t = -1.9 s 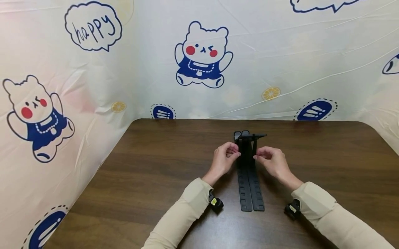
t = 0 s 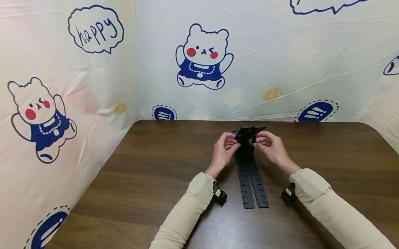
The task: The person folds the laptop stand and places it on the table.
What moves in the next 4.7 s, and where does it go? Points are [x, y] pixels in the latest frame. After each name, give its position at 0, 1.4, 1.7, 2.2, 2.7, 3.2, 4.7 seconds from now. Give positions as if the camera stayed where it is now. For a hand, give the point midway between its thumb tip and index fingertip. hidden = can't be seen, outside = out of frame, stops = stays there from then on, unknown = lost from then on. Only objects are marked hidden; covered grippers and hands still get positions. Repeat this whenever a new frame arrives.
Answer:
left hand: [232, 141] [233, 138] [234, 138] [234, 141] [234, 145] [234, 149] [232, 159]
right hand: [250, 140] [250, 140] [251, 141] [252, 142] [253, 146] [252, 151] [250, 159]

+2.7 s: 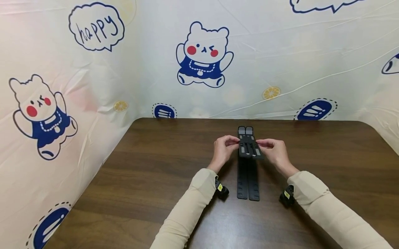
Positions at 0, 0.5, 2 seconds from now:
left hand: [234, 143] [234, 147] [232, 156]
right hand: [253, 144] [251, 149] [250, 156]

